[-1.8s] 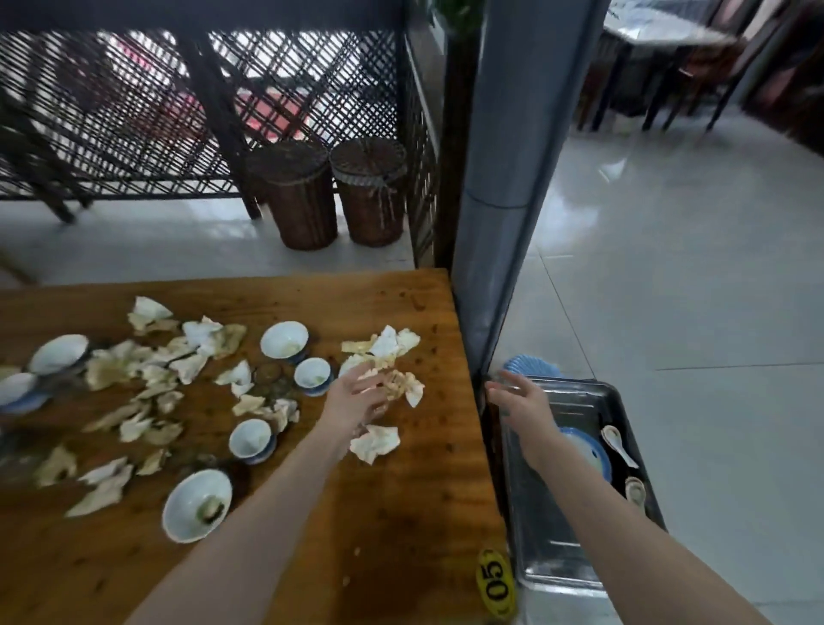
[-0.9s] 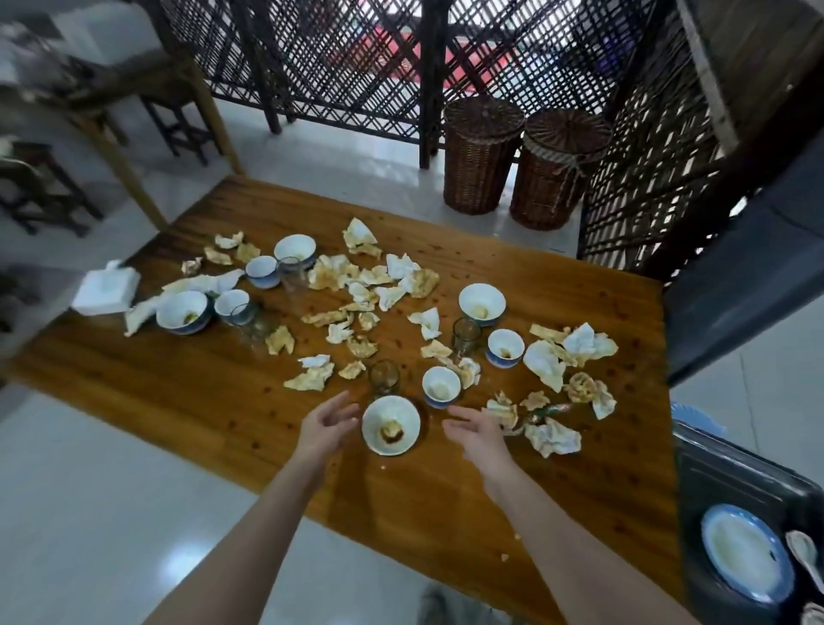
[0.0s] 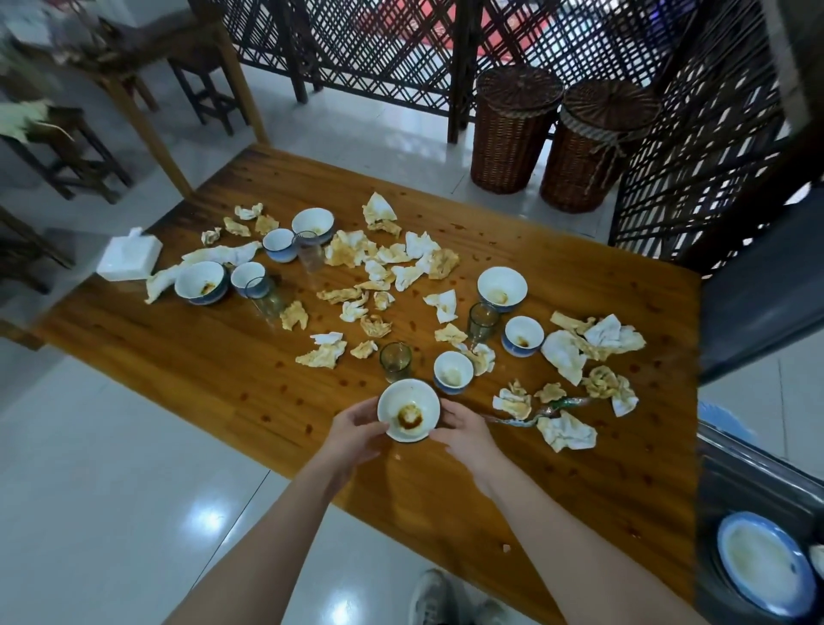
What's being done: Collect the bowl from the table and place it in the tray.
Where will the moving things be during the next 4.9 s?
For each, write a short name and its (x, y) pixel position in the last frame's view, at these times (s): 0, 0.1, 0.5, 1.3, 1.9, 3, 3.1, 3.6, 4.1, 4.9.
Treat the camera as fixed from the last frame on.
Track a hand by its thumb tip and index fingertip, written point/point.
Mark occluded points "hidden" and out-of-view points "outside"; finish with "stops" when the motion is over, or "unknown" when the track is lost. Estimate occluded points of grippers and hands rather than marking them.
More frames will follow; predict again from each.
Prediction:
white bowl with dark sauce stain: (408, 410) (418, 406) (483, 366) (515, 271) (505, 280) (597, 291) (637, 320) outside outside outside
white bowl with pale residue: (502, 287) (502, 287) (502, 287) (502, 287) (502, 287) (588, 316) (626, 349) outside outside outside
left hand: (394, 423)/(383, 399) (403, 420)/(392, 394) (466, 379)/(452, 349) (498, 279)/(495, 258) (490, 282)/(486, 266) (583, 296)/(584, 284) (623, 324)/(619, 311) outside outside outside/(818, 470)
right hand: (427, 432)/(439, 400) (436, 429)/(448, 396) (504, 393)/(512, 358) (525, 291)/(540, 277) (515, 294)/(527, 286) (609, 307)/(631, 292) (651, 338)/(673, 324) outside outside outside

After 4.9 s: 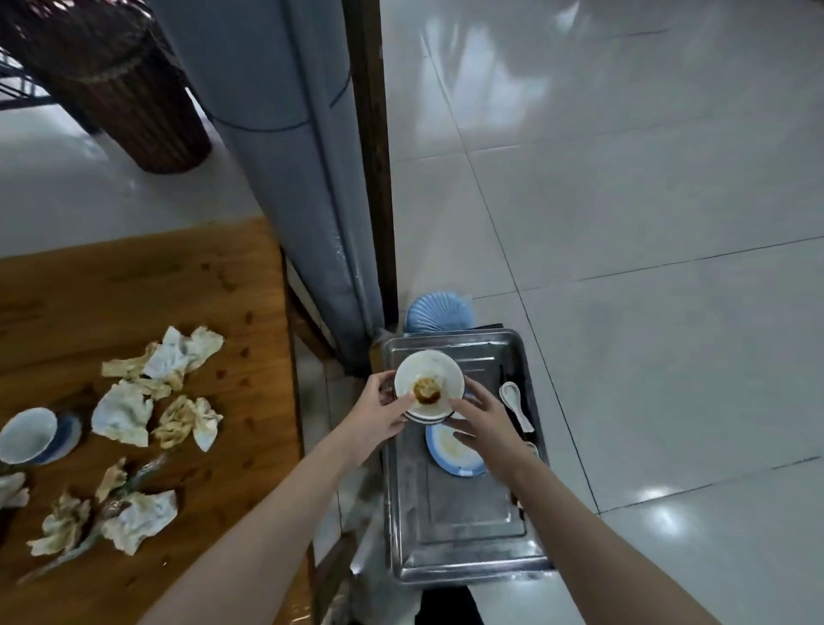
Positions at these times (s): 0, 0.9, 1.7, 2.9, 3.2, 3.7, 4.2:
white bowl with pale residue: (429, 416) hidden hidden hidden (413, 408) (413, 408) hidden
left hand: (416, 395)/(402, 377) (419, 383)/(406, 363) (406, 368)/(395, 346) outside outside outside outside
right hand: (445, 401)/(448, 378) (442, 387)/(438, 368) (444, 371)/(447, 350) (170, 545)/(179, 500) outside/(88, 607) outside outside

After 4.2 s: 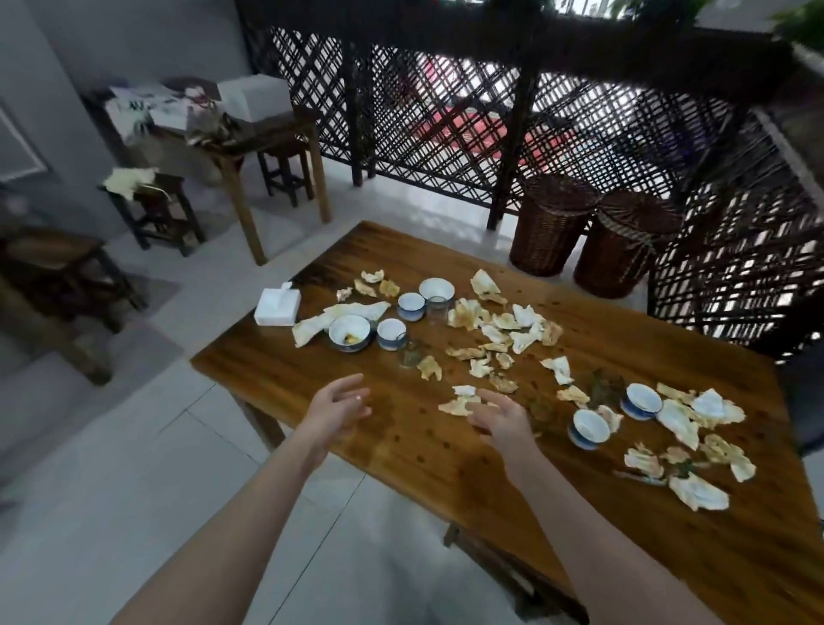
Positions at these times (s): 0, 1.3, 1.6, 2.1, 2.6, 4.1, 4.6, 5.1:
white bowl with orange sauce stain: (349, 332) (347, 328) (351, 325) (398, 268) (441, 272) (416, 253) (444, 290) (586, 410)
white bowl with yellowish residue: (436, 291) (436, 291) (436, 291) (436, 291) (436, 291) (407, 269) (429, 307) (558, 430)
left hand: (364, 398)/(365, 379) (330, 329)/(333, 318) (342, 321)/(347, 315) (386, 267)/(391, 257) (425, 272)/(428, 265) (402, 244)/(407, 237) (430, 279)/(443, 270) (574, 384)/(588, 378)
right hand: (470, 408)/(471, 394) (355, 342)/(371, 337) (350, 334)/(373, 331) (398, 275)/(414, 267) (443, 277)/(457, 271) (435, 257)/(437, 260) (457, 298)/(474, 289) (608, 431)/(629, 424)

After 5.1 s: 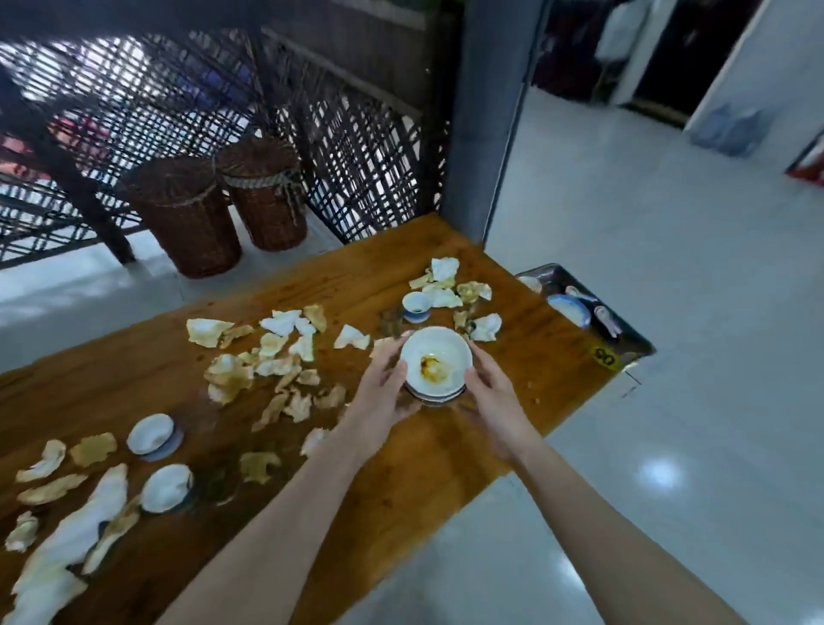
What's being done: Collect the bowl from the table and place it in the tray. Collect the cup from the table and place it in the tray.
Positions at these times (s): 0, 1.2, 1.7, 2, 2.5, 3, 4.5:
white bowl with orange sauce stain: (435, 361) (654, 251) (608, 230) (592, 224) (573, 243) (558, 273) hidden
white bowl with yellowish residue: (435, 396) (661, 263) (618, 239) (601, 232) hidden hidden hidden
left hand: (416, 353)/(411, 336) (632, 245)/(633, 238) (591, 229)/(588, 223) (574, 230)/(566, 233) (561, 251)/(555, 254) (548, 278)/(538, 278) (574, 243)/(562, 234)
right hand: (462, 360)/(462, 339) (675, 252)/(665, 246) (621, 232)/(616, 227) (603, 224)/(594, 225) (582, 241)/(574, 243) (565, 274)/(560, 274) (604, 237)/(597, 226)

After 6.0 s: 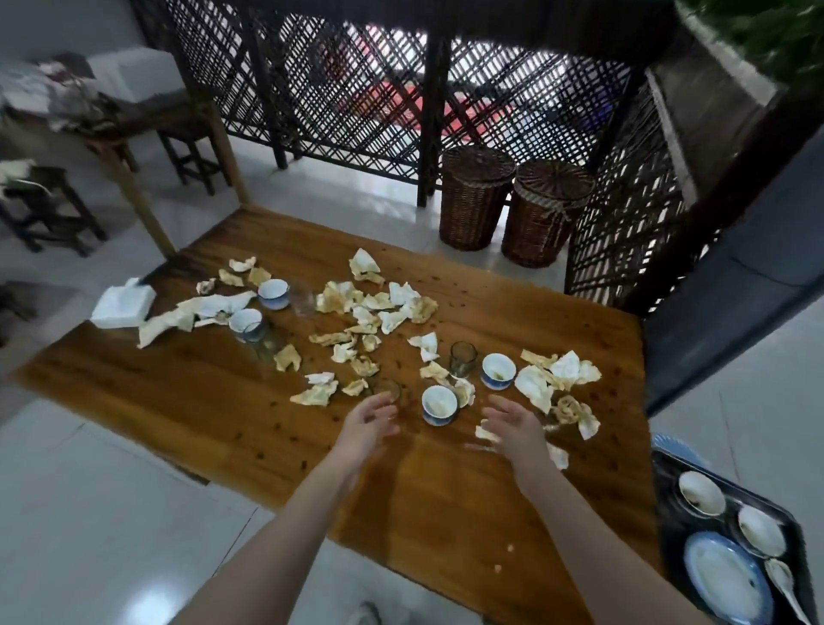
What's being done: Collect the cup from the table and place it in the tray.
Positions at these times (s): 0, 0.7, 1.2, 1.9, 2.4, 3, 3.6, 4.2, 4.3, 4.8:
small greenish glass cup: (388, 392) (382, 386) (362, 370) (319, 328) (317, 324) (354, 328) (482, 442) outside outside outside
small greenish glass cup: (263, 339) (263, 339) (263, 339) (257, 336) (265, 337) (324, 320) (447, 392) (579, 529) (607, 551) (770, 607)
left hand: (391, 418)/(395, 396) (321, 400)/(325, 383) (289, 393)/(290, 379) (249, 354)/(241, 340) (274, 348)/(263, 328) (332, 332)/(324, 310) (451, 419)/(456, 383) (601, 565)/(595, 516) (626, 589)/(623, 545) outside/(791, 601)
right hand: (485, 420)/(487, 399) (387, 412)/(402, 386) (353, 397)/(365, 366) (315, 351)/(337, 334) (313, 341)/(345, 330) (351, 345)/(379, 336) (461, 448)/(501, 440) (611, 614)/(666, 611) outside outside

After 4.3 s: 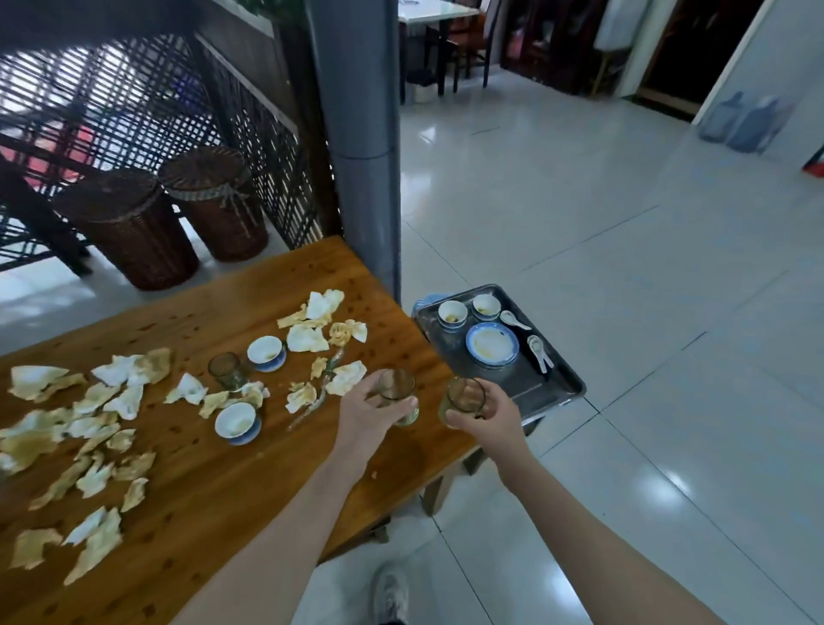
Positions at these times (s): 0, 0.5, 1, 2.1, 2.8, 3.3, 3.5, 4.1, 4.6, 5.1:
small greenish glass cup: (463, 398) (565, 352) (590, 334) (566, 370) (549, 356) (548, 355) (548, 355) (548, 355) hidden hidden
small greenish glass cup: (397, 389) (487, 332) (521, 320) (535, 373) (529, 365) (532, 363) (532, 363) (532, 363) hidden hidden
left hand: (418, 397)/(399, 376) (504, 349)/(489, 323) (533, 340)/(521, 317) (547, 389)/(532, 371) (542, 378)/(521, 361) (533, 370)/(512, 355) (524, 353)/(508, 336) (453, 292)/(430, 275) (267, 406)/(242, 381) (144, 503)/(119, 467)
right hand: (443, 414)/(463, 386) (545, 366)/(564, 348) (574, 351)/(587, 334) (563, 388)/(562, 368) (545, 372)/(544, 355) (568, 360)/(559, 342) (574, 334)/(567, 315) (519, 263)/(508, 246) (390, 314)/(371, 295) (289, 363)/(269, 343)

